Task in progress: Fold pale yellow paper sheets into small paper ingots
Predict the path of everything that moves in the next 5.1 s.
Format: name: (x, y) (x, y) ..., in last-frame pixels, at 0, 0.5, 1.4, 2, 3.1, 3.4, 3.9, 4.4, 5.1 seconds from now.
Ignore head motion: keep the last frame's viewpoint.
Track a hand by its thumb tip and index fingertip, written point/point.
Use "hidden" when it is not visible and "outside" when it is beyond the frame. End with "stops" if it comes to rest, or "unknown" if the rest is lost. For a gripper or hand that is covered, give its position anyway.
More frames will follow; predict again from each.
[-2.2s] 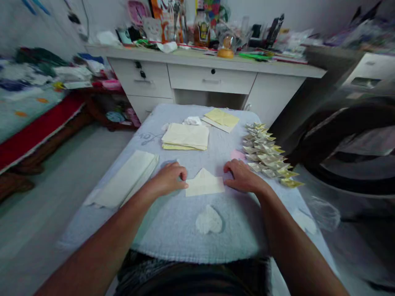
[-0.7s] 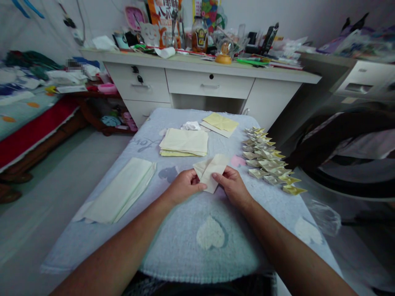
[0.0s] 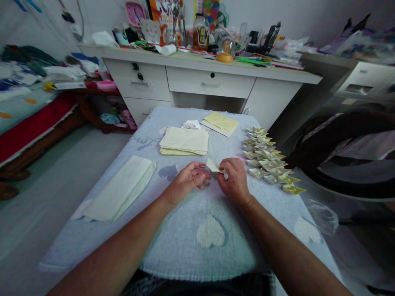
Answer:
pale yellow folded paper: (213, 167) (201, 176) (200, 175) (200, 174) (198, 171) stops
left hand: (205, 175)/(206, 168) (196, 179)/(199, 172) (199, 189)/(200, 178) (198, 187)/(201, 176) (188, 175)/(187, 179) (187, 175)/(186, 177) (187, 174)/(183, 178) (186, 175)/(183, 178) (182, 177)/(189, 172)
right hand: (222, 174)/(218, 172) (217, 185)/(208, 178) (211, 184)/(202, 175) (207, 182)/(203, 175) (211, 171)/(211, 173) (211, 170)/(213, 173) (210, 169)/(214, 172) (210, 168)/(214, 172) (209, 169)/(207, 169)

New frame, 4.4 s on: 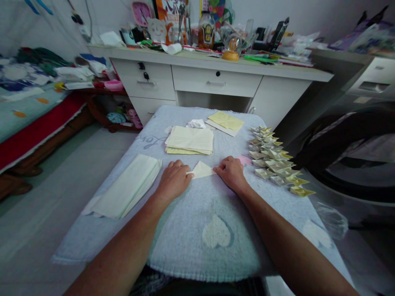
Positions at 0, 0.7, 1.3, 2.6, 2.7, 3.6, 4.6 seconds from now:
left hand: (191, 174)/(188, 177) (187, 176)/(194, 171) (197, 176)/(192, 177) (185, 179)/(188, 176) (185, 178)/(188, 176) (180, 180)/(187, 176) (202, 176)/(196, 154)
right hand: (215, 168)/(219, 172) (214, 168)/(212, 169) (199, 173)/(208, 170) (217, 171)/(222, 166) (217, 171)/(222, 165) (212, 172)/(213, 169) (212, 167)/(209, 171)

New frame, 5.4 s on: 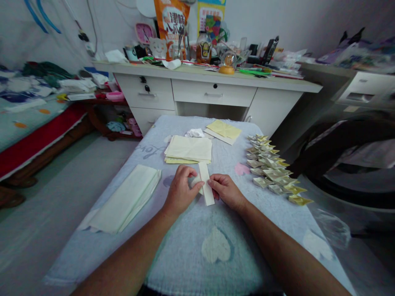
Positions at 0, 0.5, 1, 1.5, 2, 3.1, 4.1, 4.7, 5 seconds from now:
pale yellow folded paper: (206, 183) (204, 184) (203, 183) (208, 183) (206, 187) (205, 191) (207, 191) stops
left hand: (201, 183)/(196, 177) (209, 191)/(202, 187) (207, 192)/(200, 186) (206, 191)/(202, 181) (201, 191)/(201, 173) (204, 179)/(207, 181) (202, 179)/(203, 181) (201, 177)/(201, 181) (201, 175)/(202, 177)
right hand: (207, 181)/(208, 189) (206, 182)/(206, 190) (204, 186)/(205, 190) (209, 186)/(209, 182) (212, 185)/(211, 183) (206, 187)/(202, 182) (210, 184)/(207, 185) (213, 181)/(208, 182) (209, 181)/(210, 186)

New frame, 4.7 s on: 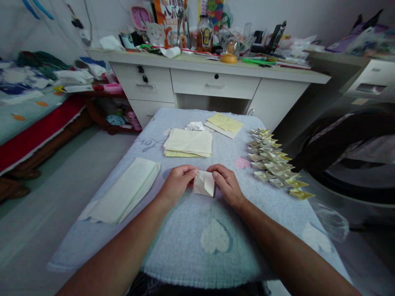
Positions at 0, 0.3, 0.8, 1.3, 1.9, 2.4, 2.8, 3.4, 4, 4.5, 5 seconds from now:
pale yellow folded paper: (204, 183) (205, 181) (203, 184) (203, 181) (206, 175) (204, 172) (203, 171) (201, 170) (200, 170) (201, 170) (203, 174)
left hand: (201, 170)/(200, 174) (200, 168)/(201, 170) (203, 173)/(202, 177) (206, 175)/(203, 168) (206, 176)/(200, 163) (202, 176)/(203, 176) (205, 178)/(203, 172) (203, 179)/(204, 174) (203, 179)/(205, 175) (204, 179)/(205, 174) (203, 175)/(207, 173)
right hand: (212, 174)/(207, 175) (208, 175)/(210, 180) (206, 177)/(207, 182) (206, 175)/(208, 174) (211, 170)/(210, 167) (209, 173)/(206, 172) (210, 176)/(205, 171) (210, 179)/(205, 179) (209, 181)/(203, 181) (210, 181)/(203, 182) (206, 180)/(201, 173)

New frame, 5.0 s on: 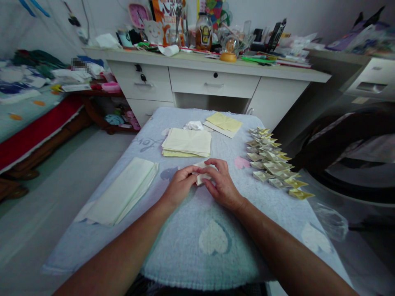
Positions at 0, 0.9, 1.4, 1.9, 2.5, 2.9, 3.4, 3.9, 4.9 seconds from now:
pale yellow folded paper: (202, 174) (205, 178) (202, 186) (201, 186) (201, 187) (201, 187) (202, 185) (202, 184) (200, 180)
left hand: (201, 175)/(205, 173) (196, 176)/(202, 167) (202, 178)/(202, 171) (204, 178)/(202, 172) (201, 179)/(202, 172) (197, 179)/(204, 172) (199, 178)/(205, 172) (198, 175)/(203, 170) (199, 173)/(198, 174)
right hand: (205, 180)/(199, 173) (208, 175)/(206, 175) (204, 183)/(205, 178) (204, 179)/(204, 181) (206, 177)/(207, 179) (203, 181)/(202, 182) (205, 179)/(204, 176) (204, 179)/(207, 184) (207, 176)/(210, 180)

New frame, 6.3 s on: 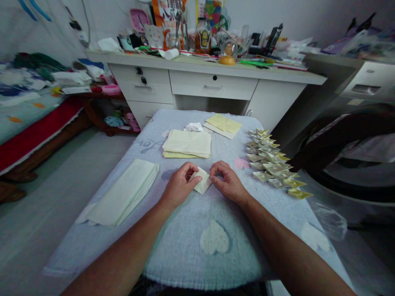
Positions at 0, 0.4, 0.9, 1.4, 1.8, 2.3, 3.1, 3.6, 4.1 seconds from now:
left hand: (201, 178)/(198, 173) (201, 176)/(197, 177) (199, 174)/(196, 176) (199, 173)/(197, 166) (198, 175)/(201, 169) (204, 185)/(203, 177) (205, 195)/(202, 178) (205, 195)/(202, 178) (198, 178)/(201, 178)
right hand: (210, 177)/(211, 178) (209, 180)/(211, 179) (209, 179)/(210, 173) (209, 180)/(212, 182) (210, 177)/(213, 180) (209, 182)/(210, 178) (211, 180)/(210, 178) (205, 193)/(210, 179) (211, 181)/(213, 177)

